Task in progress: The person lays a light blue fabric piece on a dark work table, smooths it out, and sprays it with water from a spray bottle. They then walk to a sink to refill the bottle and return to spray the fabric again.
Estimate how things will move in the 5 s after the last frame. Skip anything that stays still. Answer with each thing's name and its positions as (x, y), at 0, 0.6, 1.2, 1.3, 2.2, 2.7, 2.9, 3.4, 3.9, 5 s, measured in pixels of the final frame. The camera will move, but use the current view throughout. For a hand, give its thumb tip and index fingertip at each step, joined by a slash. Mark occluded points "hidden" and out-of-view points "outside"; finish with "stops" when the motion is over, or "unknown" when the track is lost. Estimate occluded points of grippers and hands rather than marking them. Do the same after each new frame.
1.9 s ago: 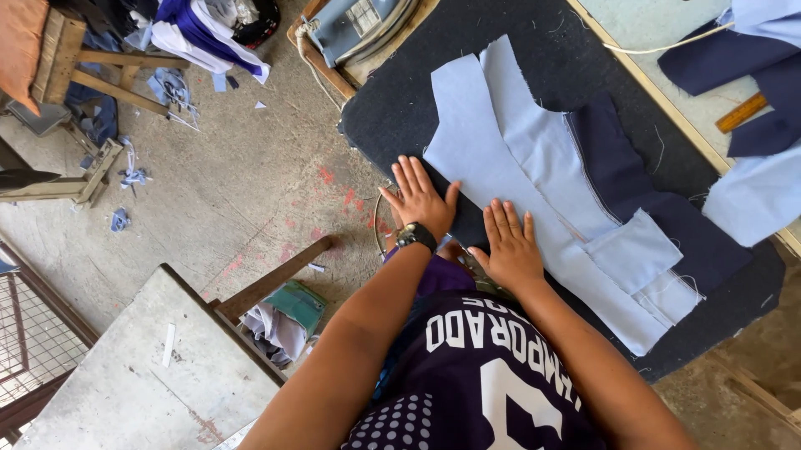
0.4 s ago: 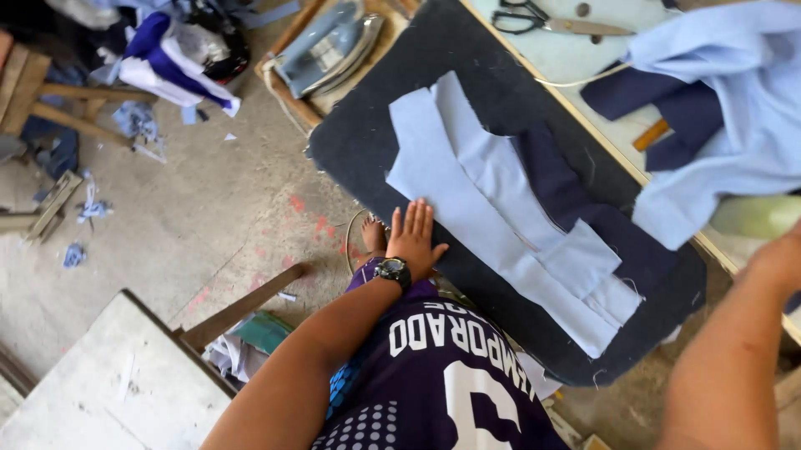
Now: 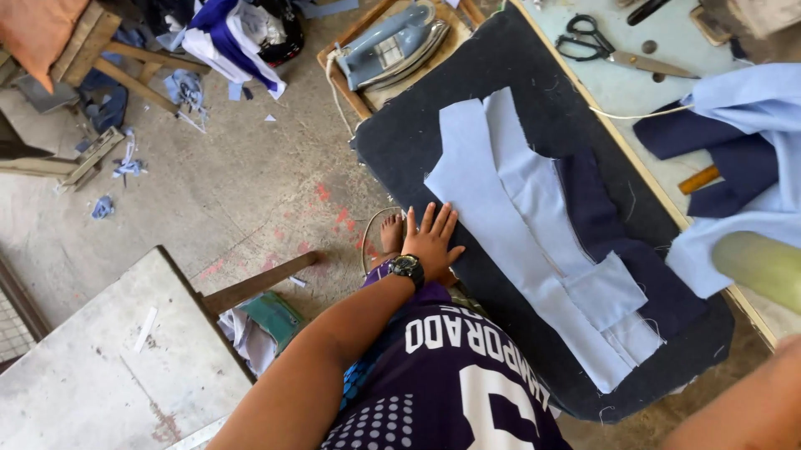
translucent yellow-green spray bottle: (681, 275) (488, 266) (479, 307) (489, 306) (480, 296) (477, 291) (492, 304) (527, 350) (529, 369) (539, 396)
green and white trigger spray head: hidden (512, 264) (488, 252) (494, 249) (460, 237) (458, 228) (466, 240) (513, 284) (512, 298) (538, 327)
left hand: (464, 248)/(454, 213) (457, 245)/(448, 213) (453, 244)/(449, 213) (454, 244)/(449, 211) (453, 248)/(451, 212) (451, 246)/(449, 214) (448, 235)/(441, 203) (450, 239)/(444, 207) (462, 268)/(471, 234) (477, 289)/(495, 260)

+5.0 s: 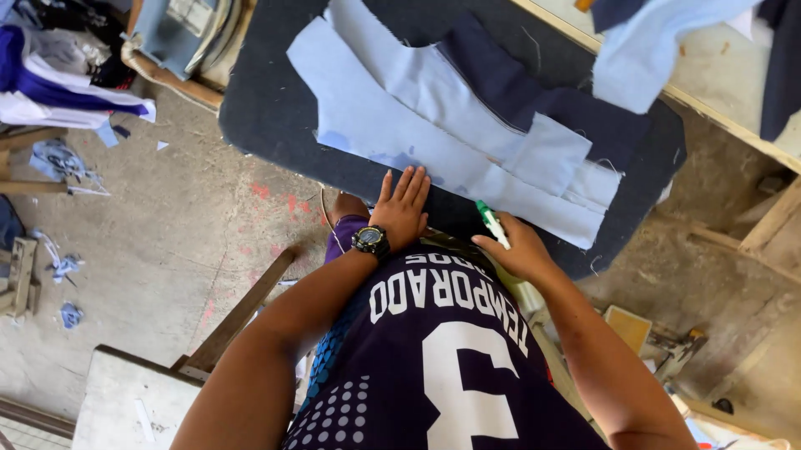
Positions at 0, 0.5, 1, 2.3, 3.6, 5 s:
translucent yellow-green spray bottle: (518, 288) (530, 307) (542, 325) hidden outside hidden
green and white trigger spray head: (492, 224) (528, 242) (586, 275) (292, 173) outside hidden
left hand: (425, 213)/(428, 176) (444, 225)/(459, 193) (448, 224)/(466, 193) (273, 247)/(270, 247) outside unknown
right hand: (475, 237)/(489, 224) (513, 246)/(524, 248) (566, 270)/(570, 279) (280, 186)/(298, 153) outside unknown

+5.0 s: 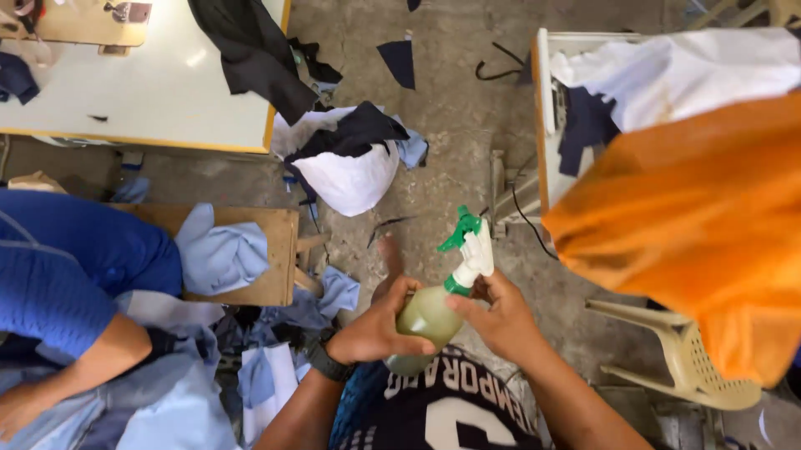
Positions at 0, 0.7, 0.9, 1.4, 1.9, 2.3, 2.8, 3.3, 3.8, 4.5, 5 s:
translucent yellow-green spray bottle: (425, 325) outside outside outside outside outside outside outside outside outside outside
green and white trigger spray head: (472, 246) outside outside outside outside outside outside outside outside outside outside
left hand: (435, 346)/(427, 292) outside outside outside outside outside outside outside outside outside outside
right hand: (450, 300)/(457, 281) outside outside outside outside outside outside outside outside outside outside

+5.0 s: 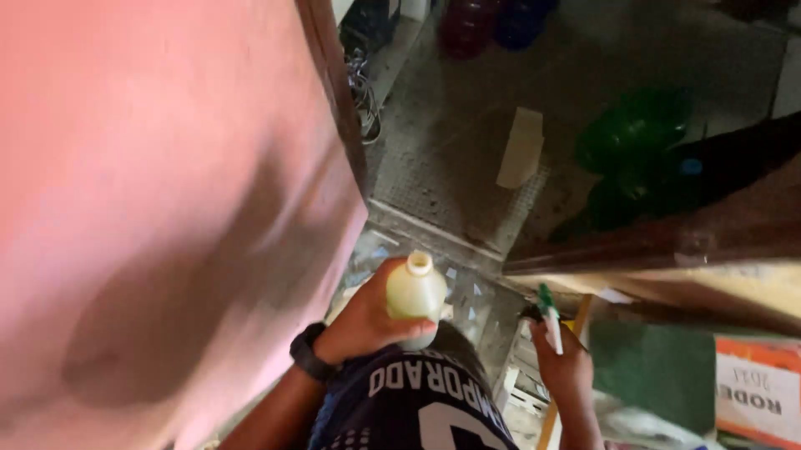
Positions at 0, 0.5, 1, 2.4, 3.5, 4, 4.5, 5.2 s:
translucent yellow-green spray bottle: (416, 295) (479, 23) outside outside outside outside outside outside
green and white trigger spray head: (549, 319) (588, 159) outside outside outside outside outside outside
left hand: (431, 324)/(415, 266) (497, 40)/(475, 9) outside outside outside outside outside outside
right hand: (533, 326)/(536, 334) (573, 161)/(576, 180) outside outside outside outside outside outside

